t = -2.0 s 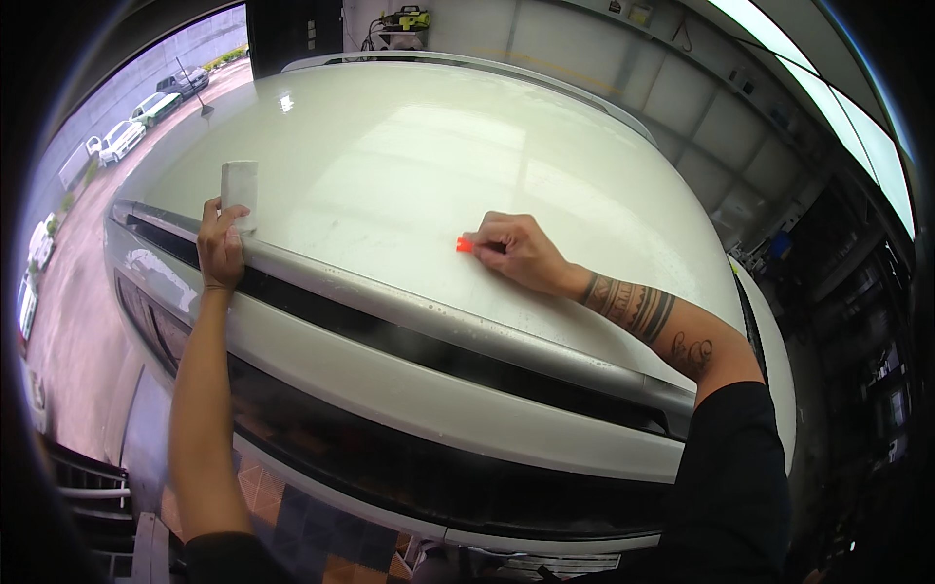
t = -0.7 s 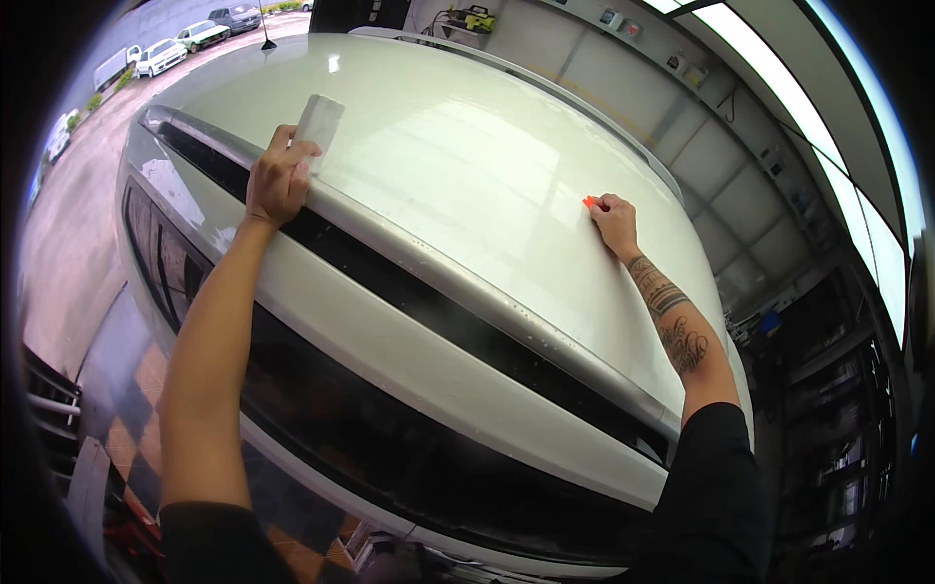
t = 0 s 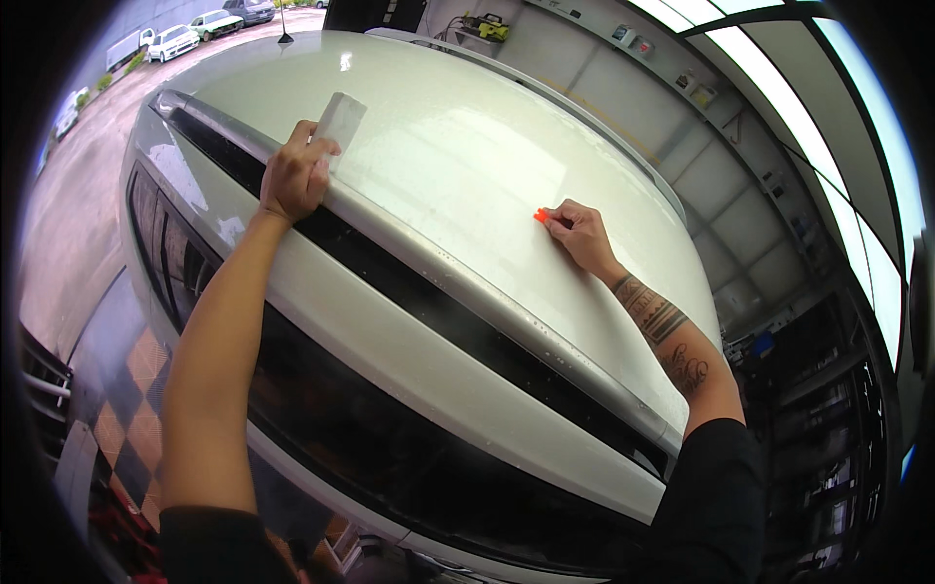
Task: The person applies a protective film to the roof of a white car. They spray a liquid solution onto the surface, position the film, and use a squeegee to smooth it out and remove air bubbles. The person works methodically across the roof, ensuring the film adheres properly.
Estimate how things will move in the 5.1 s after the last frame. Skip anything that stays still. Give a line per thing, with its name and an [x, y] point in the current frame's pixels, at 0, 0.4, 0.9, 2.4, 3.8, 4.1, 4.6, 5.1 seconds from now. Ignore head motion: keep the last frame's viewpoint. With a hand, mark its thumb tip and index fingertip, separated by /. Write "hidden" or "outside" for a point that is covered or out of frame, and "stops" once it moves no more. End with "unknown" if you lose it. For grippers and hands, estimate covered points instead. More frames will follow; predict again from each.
small orange plastic scraper: [542, 216] [570, 210] [518, 221] [500, 183] [502, 169] [421, 195] [509, 157] [418, 164]
white rectangular sponge: [337, 130] [336, 132] [319, 134] hidden [337, 114] [304, 122] [320, 117] [304, 121]
left hand: [322, 164]/[332, 150] [319, 164]/[330, 149] [304, 167]/[314, 153] [316, 143]/[320, 139] [337, 157]/[344, 150] [297, 161]/[308, 144] [305, 153]/[320, 135] [291, 155]/[304, 139]
right hand: [546, 220]/[545, 222] [570, 214]/[571, 219] [525, 230]/[525, 231] [503, 186]/[501, 182] [506, 168]/[507, 176] [429, 196]/[437, 201] [511, 163]/[505, 167] [424, 167]/[421, 168]

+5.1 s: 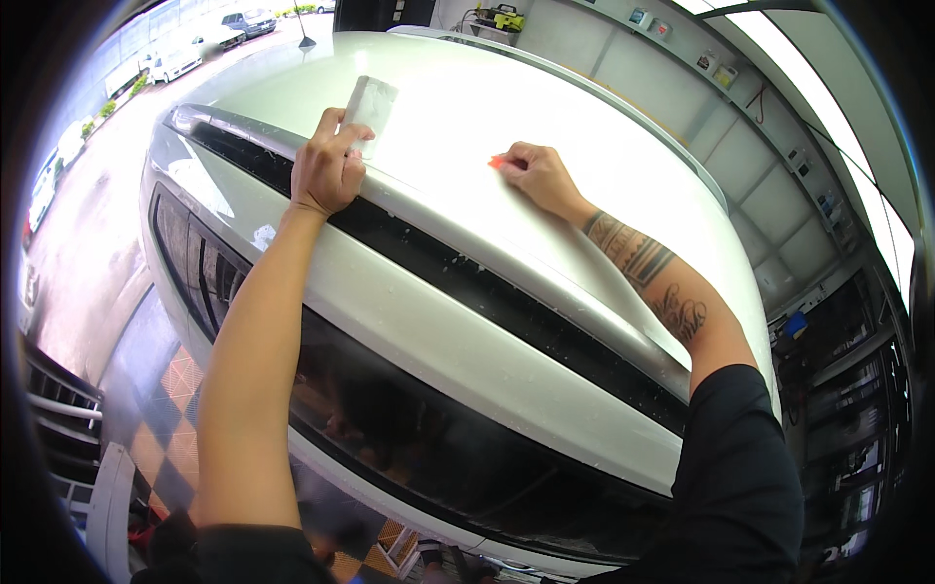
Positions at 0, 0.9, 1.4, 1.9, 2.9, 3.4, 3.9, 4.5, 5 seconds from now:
small orange plastic scraper: [498, 162] [408, 178] [533, 131] [474, 143] [512, 136] [502, 143] [491, 151] [477, 158] [455, 187]
right hand: [506, 166]/[501, 167] [420, 181]/[419, 182] [535, 132]/[538, 136] [481, 144]/[484, 150] [518, 140]/[519, 145] [449, 197]/[455, 199] [498, 154]/[501, 157] [483, 159]/[486, 161] [465, 191]/[468, 191]

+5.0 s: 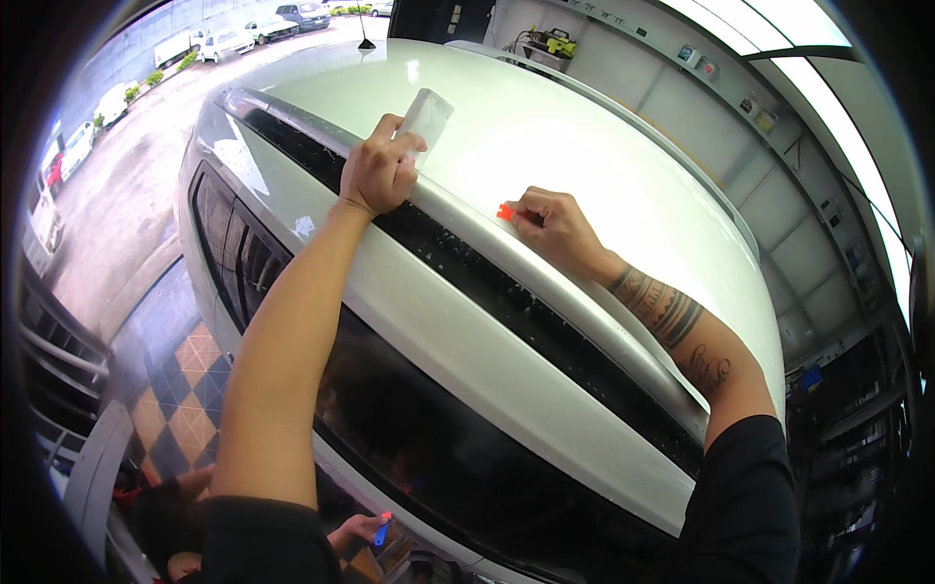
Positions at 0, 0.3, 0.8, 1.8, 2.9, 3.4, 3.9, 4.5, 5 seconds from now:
small orange plastic scraper: [505, 212] [515, 213] [520, 201] [527, 196] [533, 191] [549, 185] [520, 217] [515, 202] [531, 210]
right hand: [515, 218]/[517, 218] [527, 216]/[531, 219] [531, 205]/[540, 211] [532, 205]/[551, 212] [535, 193]/[546, 203] [559, 192]/[559, 189] [534, 223]/[531, 218] [528, 203]/[518, 193] [532, 205]/[528, 202]

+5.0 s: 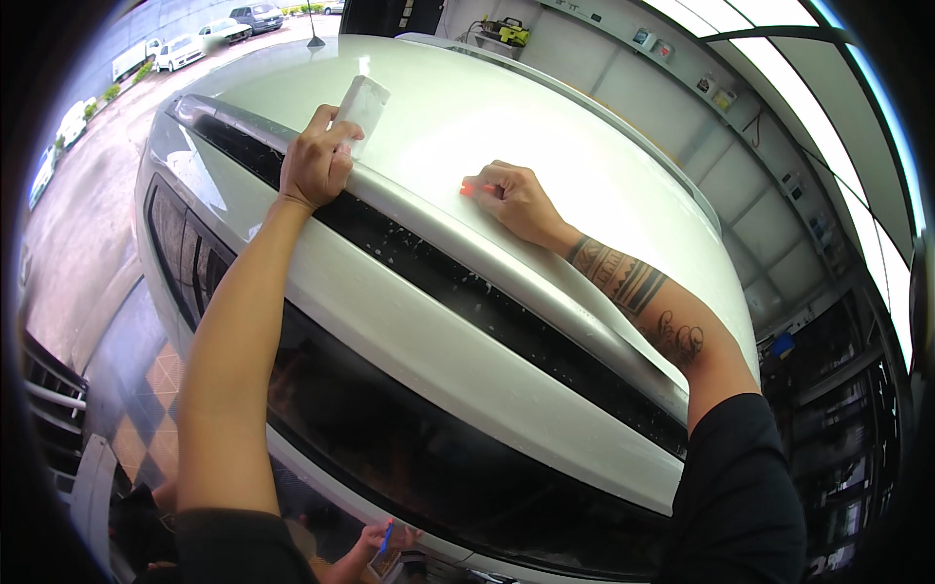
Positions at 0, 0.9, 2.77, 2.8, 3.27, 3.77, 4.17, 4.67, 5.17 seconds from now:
small orange plastic scraper: [469, 190] [463, 178] [736, 461] [739, 463] [749, 466] [750, 453] [740, 453] [752, 438] [753, 441]
white rectangular sponge: [358, 114] [352, 112] [662, 197] [700, 235] [649, 194] [713, 283] [712, 293] [708, 308] [659, 272]
left hand: [341, 148]/[352, 133] [339, 147]/[353, 133] [651, 199]/[648, 182] [677, 229]/[675, 214] [639, 195]/[634, 181] [680, 259]/[676, 243] [416, 92]/[404, 73] [694, 311]/[695, 283] [646, 280]/[638, 241]
right hand: [470, 184]/[467, 183] [465, 182]/[468, 183] [732, 460]/[739, 457] [732, 460]/[739, 457] [744, 465]/[749, 462] [748, 453]/[747, 453] [740, 455]/[737, 453] [752, 440]/[748, 440] [751, 443]/[749, 442]

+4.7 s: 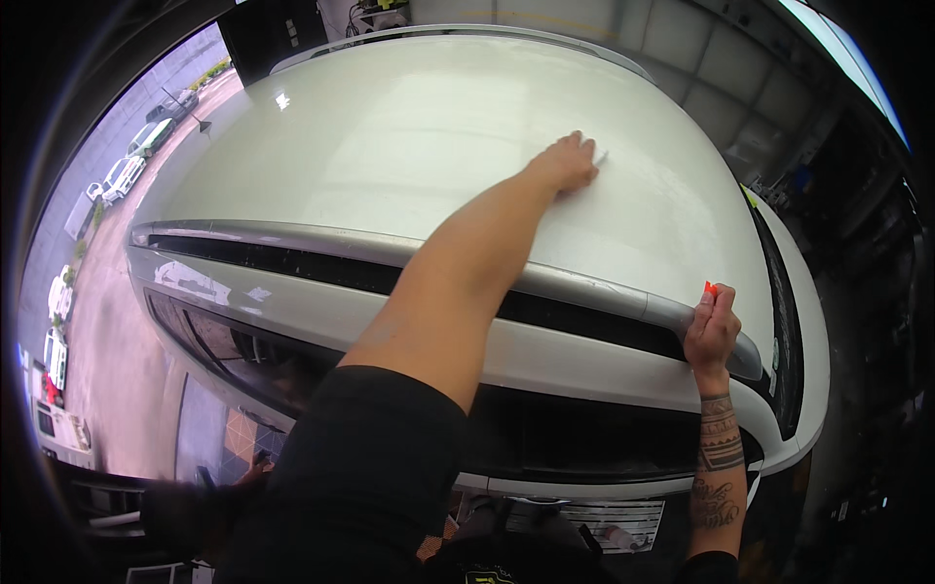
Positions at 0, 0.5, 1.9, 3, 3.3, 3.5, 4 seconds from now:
small orange plastic scraper: [711, 289] [715, 293] [706, 275] [692, 279] [682, 284] [686, 281] [388, 232]
white rectangular sponge: [598, 159] [512, 150] [530, 213] [371, 184] [366, 167] stops
left hand: [592, 169]/[586, 141] [517, 163]/[498, 132] [546, 235]/[536, 229] [399, 208]/[386, 215] [320, 205]/[306, 213] [324, 221]/[324, 230] [278, 218]/[274, 227]
right hand: [711, 292]/[710, 293] [712, 296]/[713, 294] [700, 280]/[704, 279] [690, 285]/[693, 286] [682, 292]/[684, 295] [685, 286]/[689, 293] [391, 236]/[374, 239]

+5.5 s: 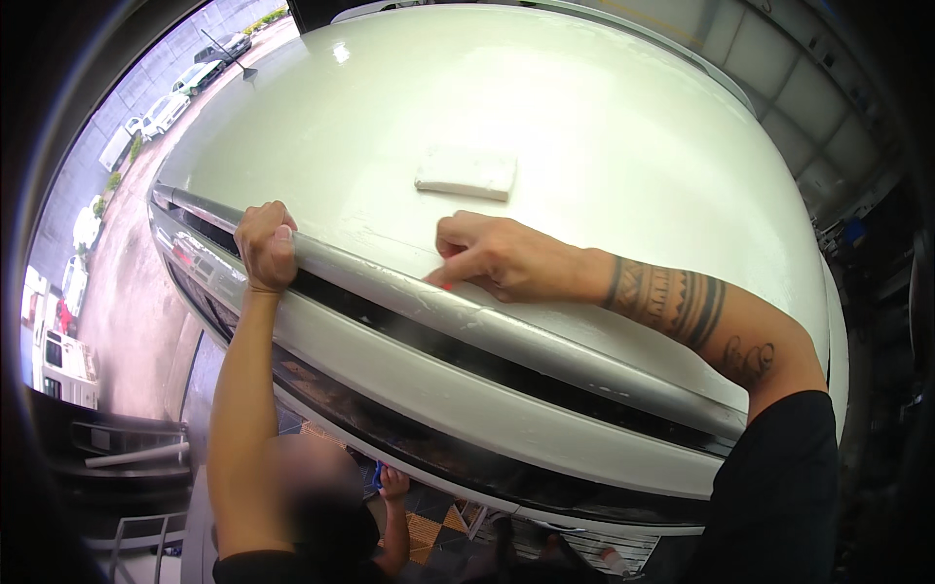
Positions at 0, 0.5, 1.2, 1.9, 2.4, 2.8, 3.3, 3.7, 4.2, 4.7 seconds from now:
small orange plastic scraper: [444, 285] [643, 353] [778, 403] [790, 400] [665, 316] [557, 233] [540, 277] [528, 280] [512, 323] [495, 312]
left hand: [288, 224]/[283, 231] [281, 214]/[276, 216] [608, 247]/[539, 257] [541, 273]/[501, 280] [465, 292]/[436, 293] [384, 264]/[360, 264] [374, 263]/[351, 262] stops
right hand: [456, 283]/[430, 289] [450, 276]/[433, 279] [782, 408]/[779, 402] [790, 406]/[790, 402] [676, 315]/[672, 313] [567, 235]/[563, 238] [547, 278]/[542, 276] [532, 285]/[538, 283] [522, 312]/[524, 308] [500, 314]/[505, 306]

